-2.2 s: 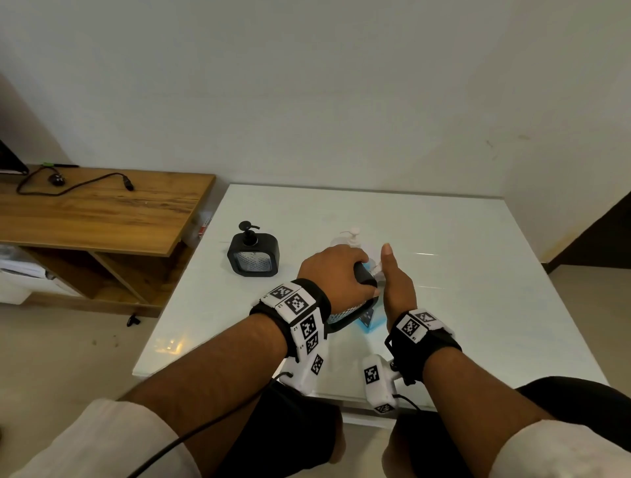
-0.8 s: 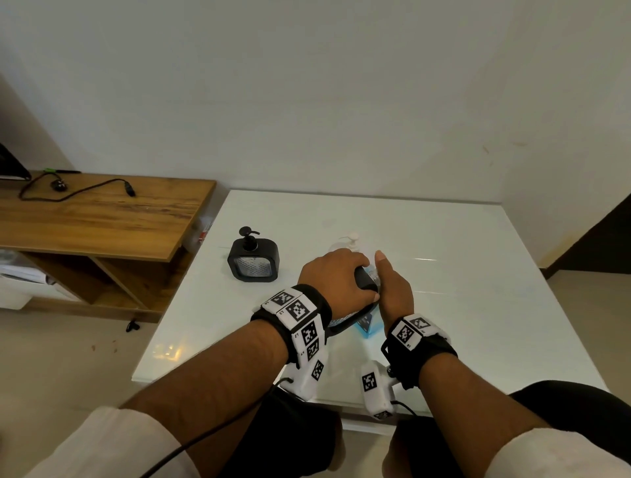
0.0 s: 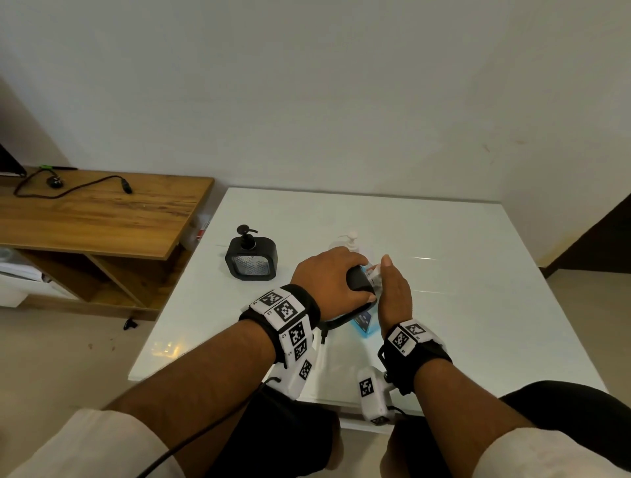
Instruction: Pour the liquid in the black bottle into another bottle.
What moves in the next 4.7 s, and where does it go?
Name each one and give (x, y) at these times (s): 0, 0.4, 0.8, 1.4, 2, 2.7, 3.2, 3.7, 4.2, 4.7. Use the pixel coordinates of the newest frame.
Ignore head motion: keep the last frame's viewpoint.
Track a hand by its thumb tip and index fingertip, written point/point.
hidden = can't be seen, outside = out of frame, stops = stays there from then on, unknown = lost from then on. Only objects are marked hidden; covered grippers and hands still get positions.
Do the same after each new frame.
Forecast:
right hand: (386, 255)/(368, 281) (385, 255)/(369, 283) (384, 254)/(368, 280) (382, 257)/(371, 281) (385, 255)/(368, 281) (384, 259)/(377, 284) stops

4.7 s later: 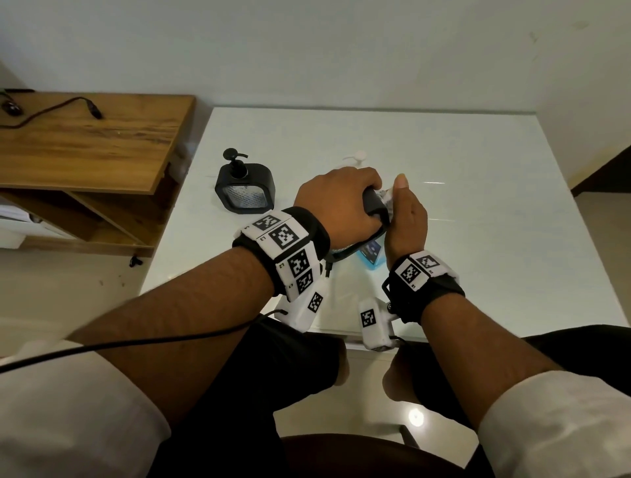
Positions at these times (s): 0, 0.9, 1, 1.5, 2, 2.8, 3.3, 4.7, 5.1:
black square bottle without pump: (359, 224) (358, 224) (359, 224) (359, 226) (359, 227) (360, 226) (362, 226) (355, 238) (344, 254)
clear bottle with blue liquid and label: (375, 238) (374, 238) (374, 239) (375, 239) (376, 240) (377, 240) (378, 241) (380, 251) (371, 273)
left hand: (379, 214)/(378, 189) (378, 213)/(378, 189) (378, 214)/(378, 189) (380, 213)/(378, 190) (381, 215)/(378, 193) (383, 213)/(379, 195) (385, 213)/(380, 196) (383, 226)/(387, 194) (370, 248)/(377, 209)
right hand: (403, 176)/(387, 214) (401, 177)/(383, 214) (396, 179)/(385, 210) (396, 181)/(395, 211) (395, 183)/(383, 207) (393, 182)/(387, 207) (393, 184)/(385, 206) (413, 194)/(383, 219) (404, 211)/(372, 232)

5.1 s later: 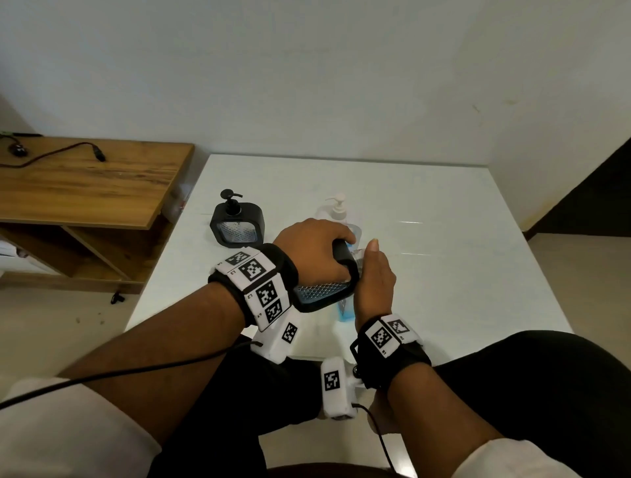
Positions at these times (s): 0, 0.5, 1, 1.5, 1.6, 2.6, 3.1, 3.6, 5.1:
black square bottle without pump: (326, 278) (329, 284) (330, 287) (335, 280) (336, 280) (336, 253) (335, 261) (333, 263) (326, 262)
clear bottle with blue liquid and label: (350, 295) (351, 299) (350, 302) (353, 299) (353, 299) (350, 279) stops
left hand: (349, 272)/(354, 239) (353, 275)/(353, 243) (355, 282)/(352, 251) (359, 278)/(357, 246) (359, 279)/(358, 247) (357, 255)/(356, 228) (357, 261)/(355, 234) (358, 262)/(353, 235) (346, 262)/(347, 232)
right hand: (375, 240)/(350, 259) (373, 245)/(361, 262) (366, 247)/(354, 273) (372, 242)/(358, 267) (371, 245)/(362, 268) (374, 222)/(352, 235) (360, 231)/(345, 247) (361, 231)/(346, 245) (367, 234)/(358, 257)

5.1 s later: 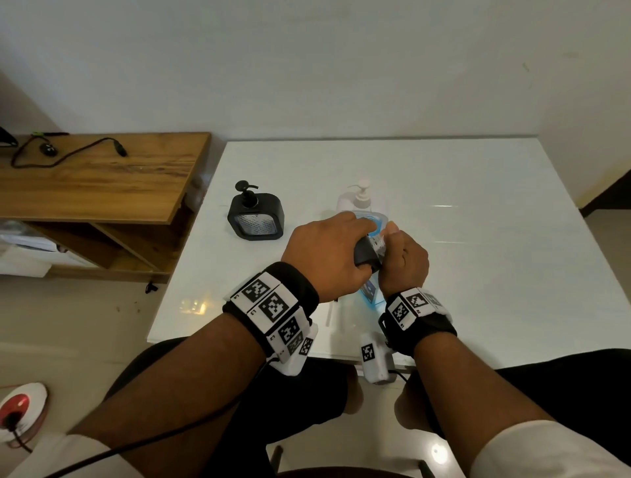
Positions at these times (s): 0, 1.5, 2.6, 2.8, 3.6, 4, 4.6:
left hand: (371, 260)/(371, 225) (372, 261)/(369, 235) (380, 265)/(377, 241) (384, 266)/(379, 243) (381, 266)/(379, 239) (382, 265)/(379, 237) (379, 268)/(375, 243)
right hand: (394, 227)/(385, 253) (391, 227)/(377, 249) (384, 216)/(366, 232) (391, 216)/(369, 235) (386, 214)/(365, 238) (390, 216)/(369, 240) (393, 214)/(367, 238)

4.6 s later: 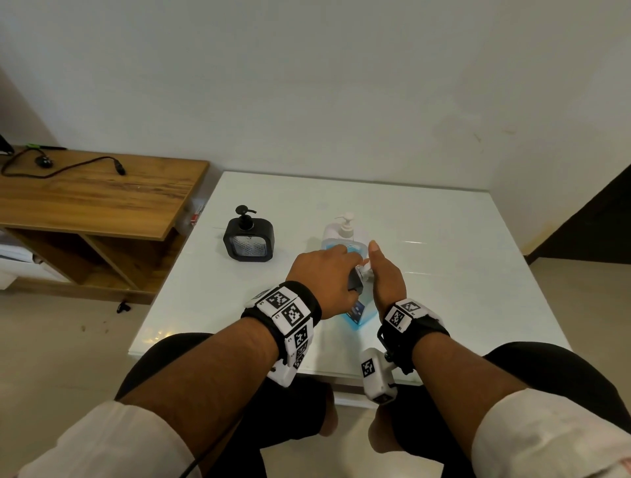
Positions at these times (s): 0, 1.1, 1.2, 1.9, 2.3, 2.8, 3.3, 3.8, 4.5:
left hand: (361, 285)/(358, 264) (370, 277)/(366, 253) (370, 276)/(366, 255) (369, 275)/(364, 251) (367, 276)/(365, 251) stops
right hand: (373, 241)/(351, 261) (368, 239)/(348, 261) (366, 241)/(350, 259) (367, 247)/(354, 260) (363, 248)/(352, 259) (371, 242)/(360, 273) (367, 243)/(356, 265) (358, 246)/(363, 270) (359, 249)/(354, 269)

